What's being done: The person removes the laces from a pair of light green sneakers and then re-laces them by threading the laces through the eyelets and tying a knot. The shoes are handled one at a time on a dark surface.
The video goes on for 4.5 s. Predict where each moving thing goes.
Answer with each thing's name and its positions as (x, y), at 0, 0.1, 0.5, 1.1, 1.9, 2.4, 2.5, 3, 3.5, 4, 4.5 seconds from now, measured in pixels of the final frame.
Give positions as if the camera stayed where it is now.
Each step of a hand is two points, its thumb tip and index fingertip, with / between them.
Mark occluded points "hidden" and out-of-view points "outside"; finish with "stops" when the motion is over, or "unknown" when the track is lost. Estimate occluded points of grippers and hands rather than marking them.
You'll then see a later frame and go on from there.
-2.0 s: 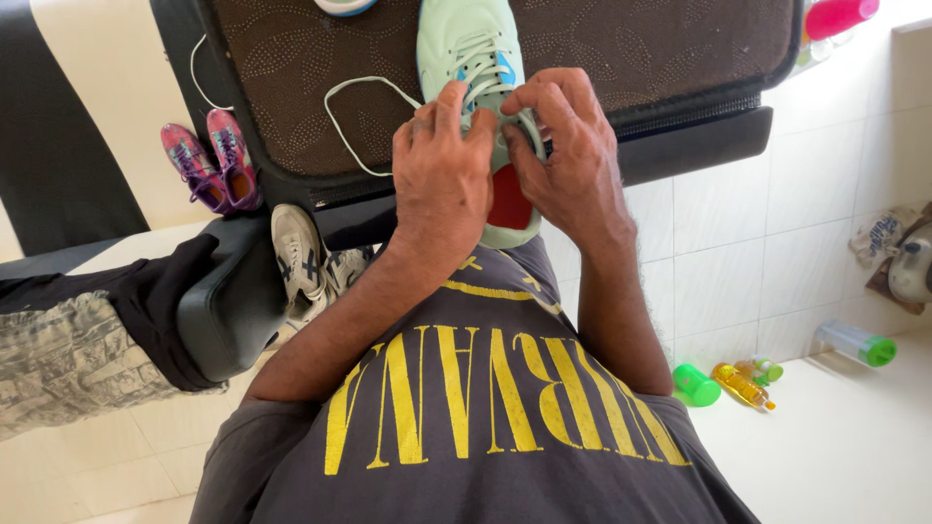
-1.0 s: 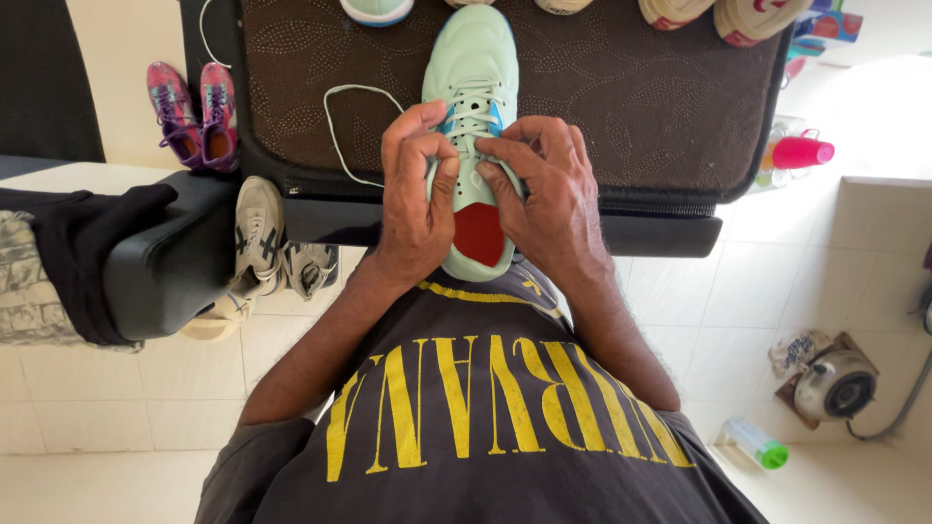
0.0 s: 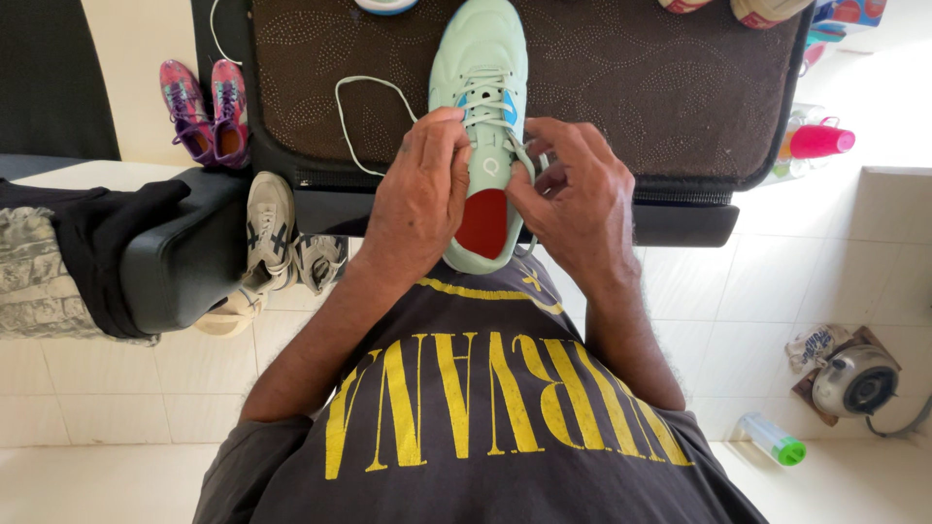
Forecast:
left hand: (468, 153)/(462, 138) (476, 157)/(470, 135) (468, 174)/(469, 139) (465, 154)/(459, 137) (468, 167)/(425, 117) (456, 169)/(441, 162) (455, 169)/(440, 162) (459, 173)/(441, 155) stops
right hand: (517, 166)/(531, 132) (514, 169)/(520, 134) (512, 170)/(525, 140) (522, 172)/(537, 135) (535, 146)/(535, 140) (502, 126)/(511, 119) (505, 122)/(516, 120) (516, 104)/(525, 106) (535, 96)/(537, 108) (512, 127)/(520, 125) (527, 116)/(532, 109)

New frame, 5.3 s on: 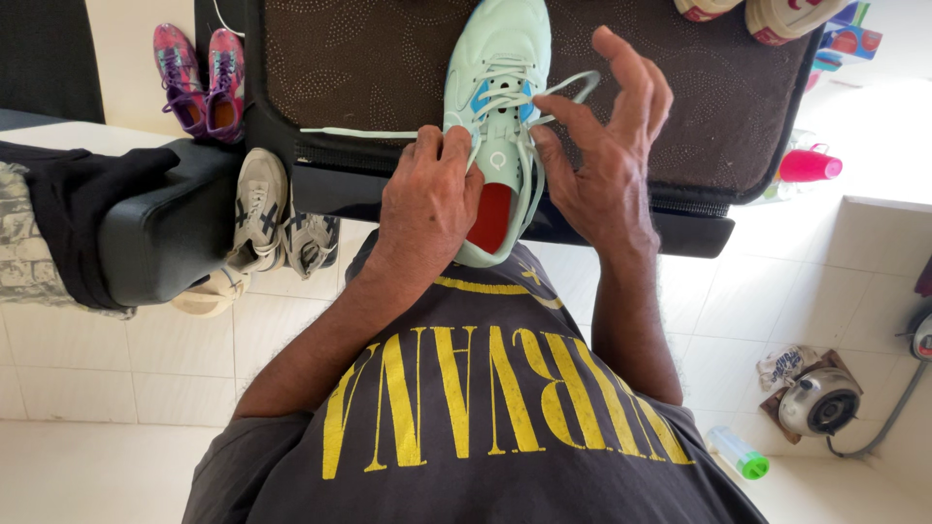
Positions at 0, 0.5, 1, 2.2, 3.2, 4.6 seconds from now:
light green shoelace: (513, 100) (519, 105) (510, 106) (531, 126) (505, 105) (505, 105)
left hand: (477, 170)/(464, 148) (477, 171)/(459, 148) (477, 171)/(460, 148) (470, 168)/(447, 148) (467, 154)/(470, 117) (491, 139)/(475, 136)
right hand: (542, 132)/(547, 123) (618, 103)/(624, 96) (557, 130)/(564, 128) (650, 115)/(644, 114) (541, 149)/(568, 139) (529, 152)/(537, 126)

